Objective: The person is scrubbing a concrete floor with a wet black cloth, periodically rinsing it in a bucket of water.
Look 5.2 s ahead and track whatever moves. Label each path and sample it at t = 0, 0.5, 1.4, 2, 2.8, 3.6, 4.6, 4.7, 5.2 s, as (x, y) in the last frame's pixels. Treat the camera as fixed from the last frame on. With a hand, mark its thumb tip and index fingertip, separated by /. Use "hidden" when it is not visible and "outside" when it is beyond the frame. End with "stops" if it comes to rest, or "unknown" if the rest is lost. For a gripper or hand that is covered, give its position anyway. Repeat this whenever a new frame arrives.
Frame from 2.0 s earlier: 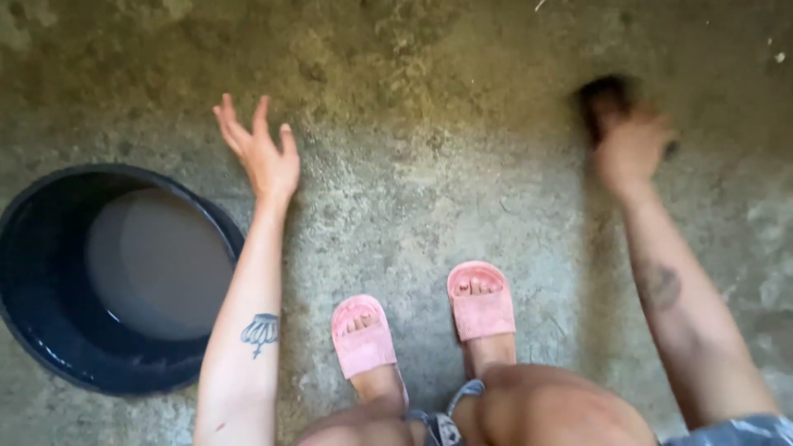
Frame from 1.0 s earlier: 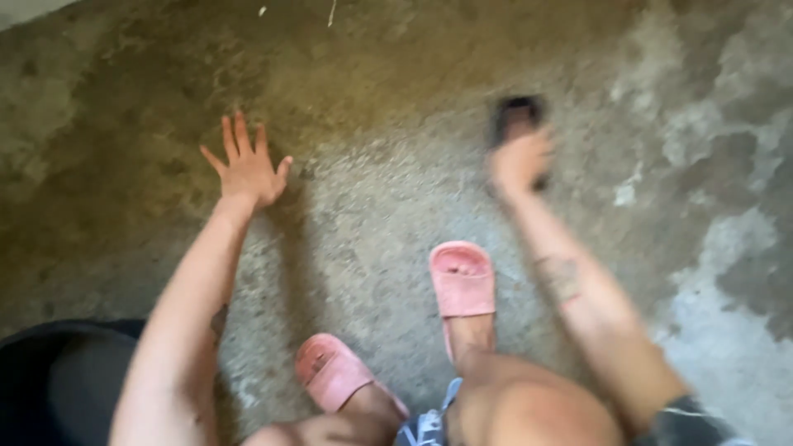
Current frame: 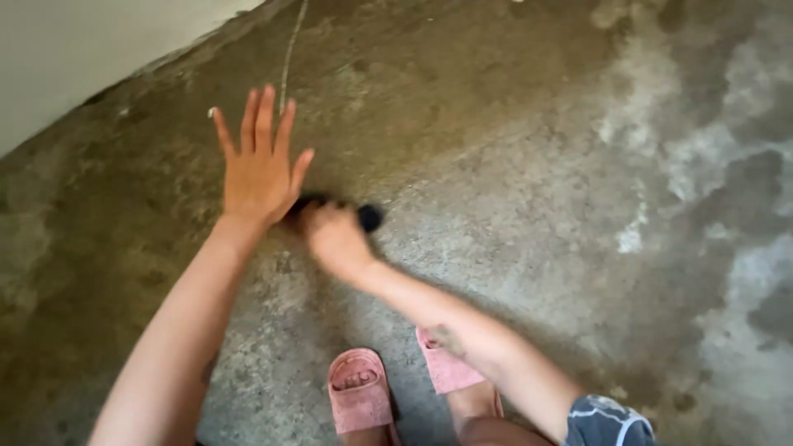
black cloth: (330, 214) (618, 130) (441, 193) (717, 250) (708, 176) (713, 229) (557, 233) (642, 251) (606, 189)
left hand: (311, 153)/(289, 103) (267, 161)/(241, 146) (300, 179)/(265, 157) (446, 155)/(444, 100) (509, 108)/(506, 57) (638, 120)/(622, 93) (640, 220)/(645, 186) (652, 228)/(664, 186) (554, 71)/(523, 43)
right hand: (315, 233)/(313, 218) (598, 159)/(618, 114) (442, 211)/(460, 202) (700, 258)/(699, 230) (708, 194)/(703, 166) (745, 260)/outside (535, 232)/(542, 204) (621, 240)/(630, 219) (607, 193)/(613, 167)

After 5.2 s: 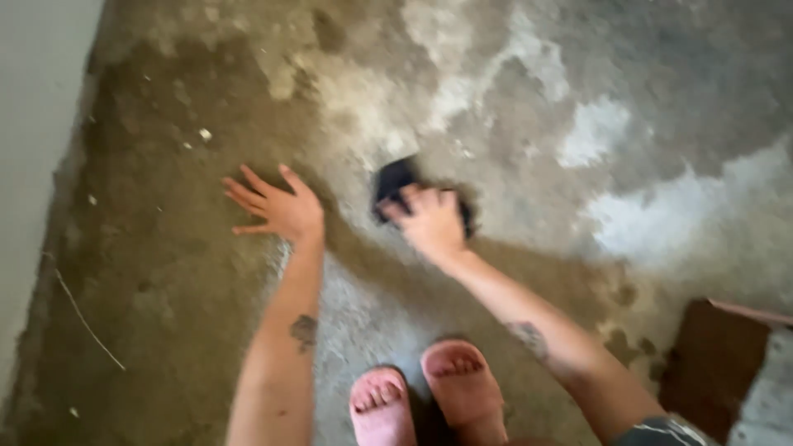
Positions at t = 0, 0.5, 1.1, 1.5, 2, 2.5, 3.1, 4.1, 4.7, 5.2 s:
black cloth: (415, 198) (331, 54) (288, 16) (372, 159) (366, 165) (258, 26) (445, 30) (465, 59) outside outside
left hand: (282, 165)/(239, 168) (286, 185)/(246, 190) (280, 179)/(232, 183) (283, 173)/(234, 174) (284, 173)/(239, 175) (280, 175)/(236, 179) (284, 177)/(239, 182) (361, 46)/(313, 37) stops
right hand: (415, 205)/(399, 185) (323, 74)/(299, 44) (273, 53)/(252, 9) (361, 192)/(331, 150) (357, 197)/(326, 165) (252, 60)/(222, 18) (415, 53)/outside (442, 83)/(431, 33) (411, 4)/outside outside

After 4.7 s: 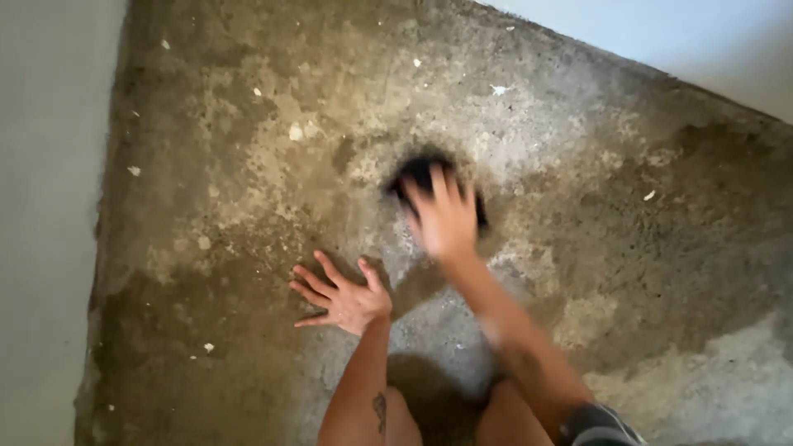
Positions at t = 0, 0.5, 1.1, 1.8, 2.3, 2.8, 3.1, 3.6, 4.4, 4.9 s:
black cloth: (431, 191) (389, 155) (536, 275) (528, 337) (670, 371) (455, 192) (618, 145) (502, 170) outside outside
left hand: (360, 258)/(314, 250) (359, 259)/(311, 253) (365, 264)/(320, 258) (430, 308)/(400, 293) (470, 259)/(437, 223) (458, 259)/(425, 216) (458, 247)/(428, 213) (462, 254)/(429, 219) outside outside
right hand: (408, 212)/(406, 178) (363, 185)/(352, 142) (520, 281)/(524, 262) (509, 353)/(510, 333) (651, 375)/(652, 356) (440, 210)/(441, 184) (595, 159)/(609, 138) (497, 177)/(489, 169) outside outside

